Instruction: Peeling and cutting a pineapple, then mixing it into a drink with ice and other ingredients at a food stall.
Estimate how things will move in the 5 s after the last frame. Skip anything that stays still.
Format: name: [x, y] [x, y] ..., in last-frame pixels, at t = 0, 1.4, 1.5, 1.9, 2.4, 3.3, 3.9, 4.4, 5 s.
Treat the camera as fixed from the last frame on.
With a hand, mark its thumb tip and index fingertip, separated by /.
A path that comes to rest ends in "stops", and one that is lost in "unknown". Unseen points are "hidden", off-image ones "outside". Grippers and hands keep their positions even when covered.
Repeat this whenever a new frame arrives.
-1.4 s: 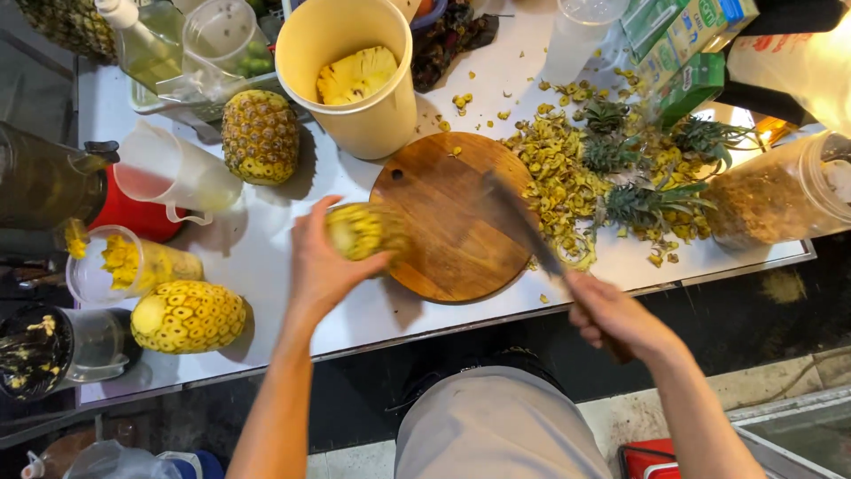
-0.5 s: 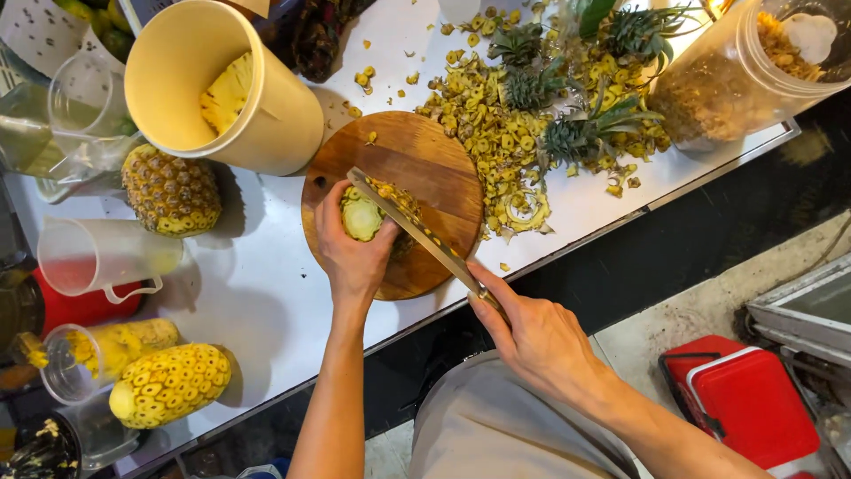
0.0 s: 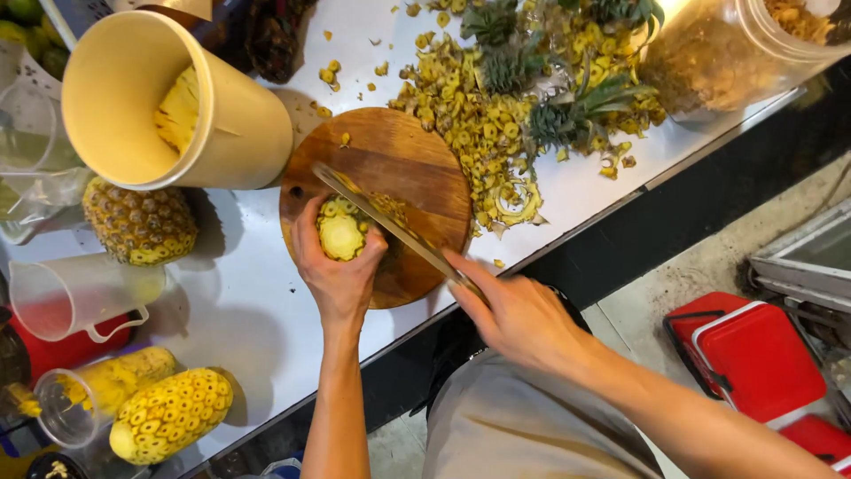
partly peeled pineapple: [356, 230] [344, 229] [343, 228] [334, 229] [331, 235] [346, 216] [332, 224] stops
large knife with wooden handle: [399, 233] [380, 229] [382, 244] [361, 218] [404, 238] [393, 240] [368, 200] [371, 194] [404, 227]
left hand: [374, 233]/[326, 200] [365, 234]/[311, 196] [362, 230]/[306, 197] [351, 229]/[298, 195] [351, 231]/[295, 199] [361, 218]/[310, 186] [355, 221]/[302, 191] stops
right hand: [457, 291]/[448, 247] [444, 296]/[436, 251] [450, 309]/[441, 260] [427, 278]/[418, 236] [451, 278]/[442, 249] [450, 304]/[443, 253] [429, 254]/[421, 222] [430, 250]/[421, 222] [457, 279]/[448, 253]

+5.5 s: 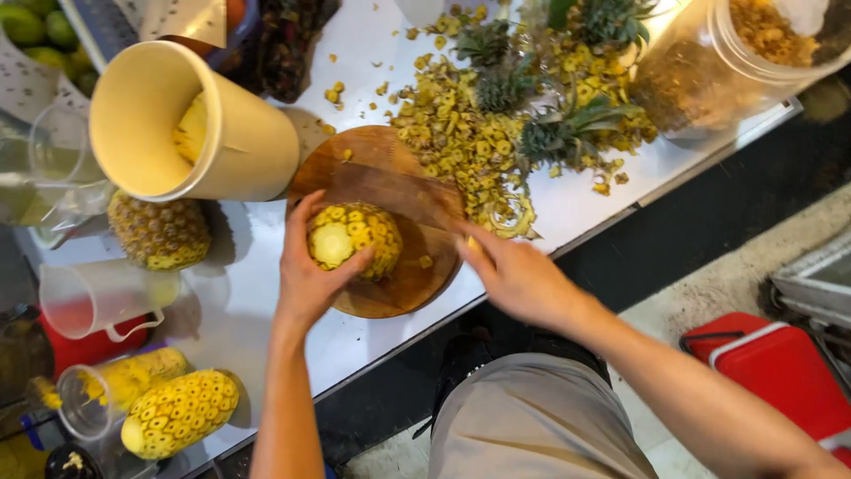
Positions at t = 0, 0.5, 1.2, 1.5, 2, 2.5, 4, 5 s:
large knife with wooden handle: [419, 213] [406, 253] [400, 227] [376, 202] [429, 202] [412, 247] [420, 193] [377, 202]
left hand: [368, 253]/[325, 198] [368, 235]/[328, 204] [367, 230]/[321, 201] [364, 234]/[323, 204] [373, 248]/[336, 190] [376, 229]/[333, 197] [363, 248]/[329, 191] [376, 222]/[334, 198]
right hand: [462, 250]/[458, 226] [473, 321]/[461, 269] [459, 280]/[447, 247] [435, 251]/[428, 227] [470, 251]/[465, 232] [477, 310]/[464, 257] [459, 236]/[456, 219] [438, 252]/[430, 219]

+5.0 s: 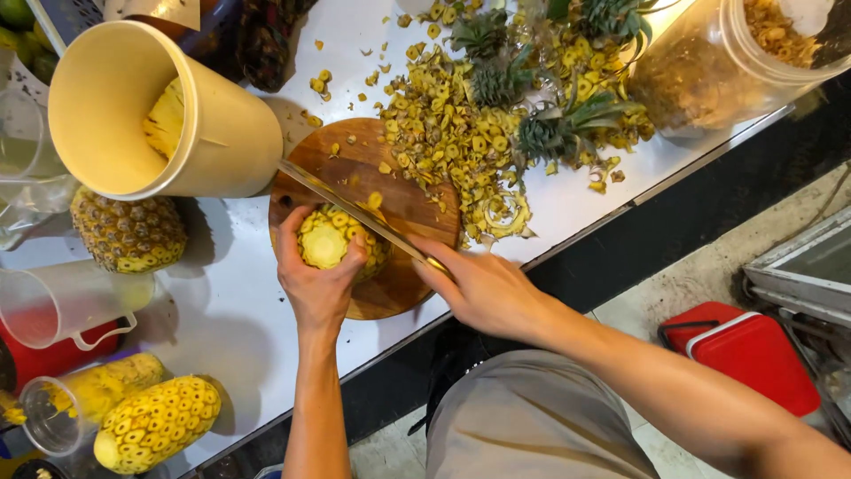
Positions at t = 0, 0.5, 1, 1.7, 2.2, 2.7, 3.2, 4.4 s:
large knife with wooden handle: [362, 216] [383, 219] [410, 216] [376, 231] [404, 243] [387, 213] [391, 242] [364, 206]
left hand: [360, 235]/[314, 208] [353, 239]/[309, 208] [369, 253]/[318, 199] [367, 240]/[323, 210] [363, 238]/[318, 210] [361, 246]/[319, 209] [367, 234]/[324, 201] [354, 239]/[313, 209]
right hand: [425, 272]/[417, 235] [436, 267]/[431, 243] [458, 259]/[456, 236] [441, 291]/[433, 250] [457, 299]/[447, 261] [433, 257]/[435, 240] [453, 307]/[444, 257] [420, 258]/[414, 231]

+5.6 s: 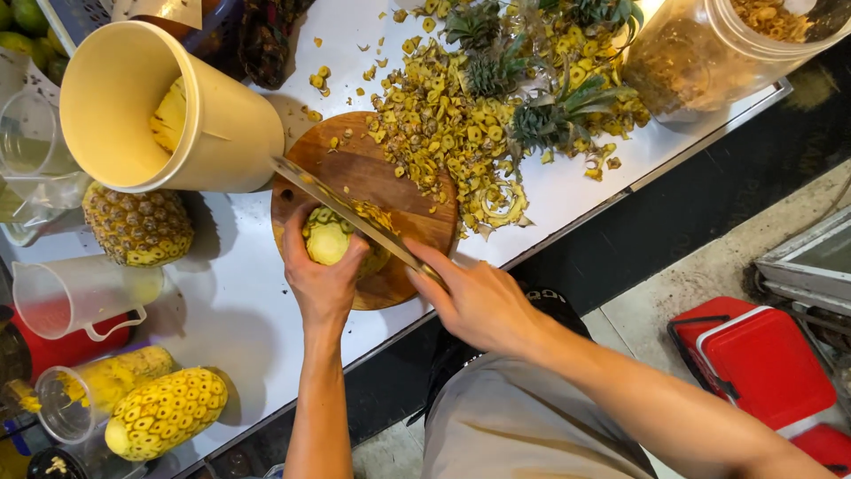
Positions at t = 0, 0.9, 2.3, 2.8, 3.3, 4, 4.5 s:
large knife with wooden handle: [359, 220] [397, 233] [385, 235] [354, 209] [393, 224] [379, 250] [355, 224]
left hand: [359, 235]/[314, 205] [354, 235]/[314, 209] [361, 241]/[318, 212] [359, 241]/[317, 213] [355, 254]/[322, 209] [381, 255]/[316, 201] [382, 255]/[316, 199]
right hand: [417, 280]/[411, 238] [446, 282]/[435, 257] [445, 288]/[434, 252] [415, 261]/[408, 229] [440, 261]/[440, 254] [445, 311]/[433, 259] [425, 280]/[414, 237]

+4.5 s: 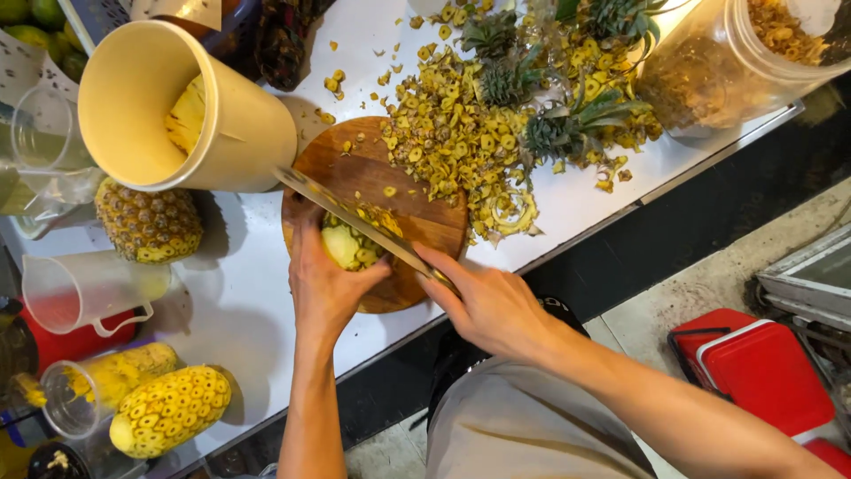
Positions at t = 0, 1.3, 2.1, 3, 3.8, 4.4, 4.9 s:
partly peeled pineapple: [358, 239] [270, 293] [318, 303] [358, 229] [367, 238] [373, 248] [365, 267]
large knife with wooden handle: [364, 228] [396, 223] [390, 243] [360, 218] [390, 223] [397, 263] [378, 234]
left hand: [388, 259]/[328, 200] [378, 270]/[319, 209] [380, 260]/[331, 197] [374, 257]/[323, 206] [362, 269]/[324, 207] [375, 277]/[328, 219] [372, 281]/[329, 226]
right hand: [429, 287]/[421, 243] [438, 270]/[438, 249] [440, 311]/[439, 262] [417, 272]/[410, 238] [435, 268]/[432, 250] [459, 332]/[448, 285] [422, 281]/[420, 256]

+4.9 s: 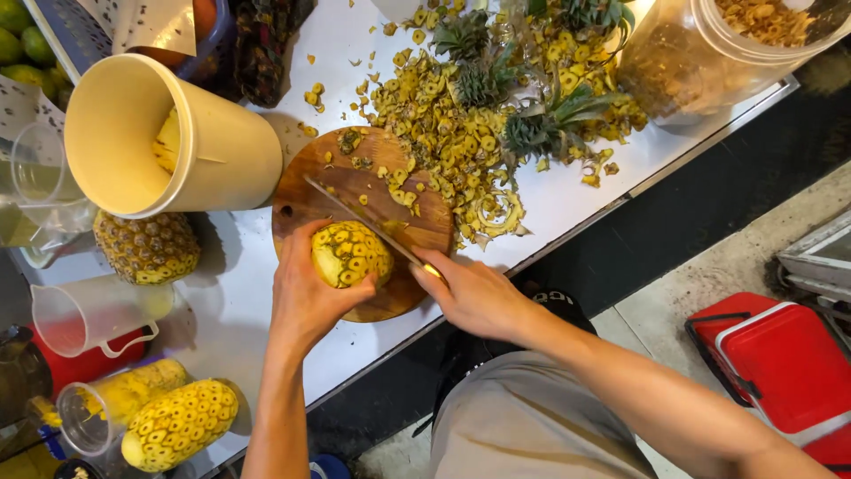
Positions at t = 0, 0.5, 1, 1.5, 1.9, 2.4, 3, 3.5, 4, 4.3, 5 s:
partly peeled pineapple: [351, 255] [287, 310] [188, 320] [167, 339] stops
large knife with wooden handle: [375, 229] [418, 195] [403, 230] [430, 234] [547, 243] [539, 184] [525, 95] [457, 14] [404, 81] stops
left hand: [371, 276]/[325, 222] [295, 317]/[292, 279] [255, 288]/[189, 259] [464, 240]/[488, 190] [446, 169]/[456, 110] [563, 221]/[567, 144] [544, 129]/[525, 93] [413, 194]/[411, 167] [306, 4]/outside outside outside
right hand: [420, 274]/[419, 250] [496, 231]/[494, 213] [482, 265]/[490, 210] [508, 265]/[530, 178] [603, 289]/[652, 197] [591, 193]/[563, 223] [561, 158]/[579, 117] [483, 54]/[483, 22] outside outside outside

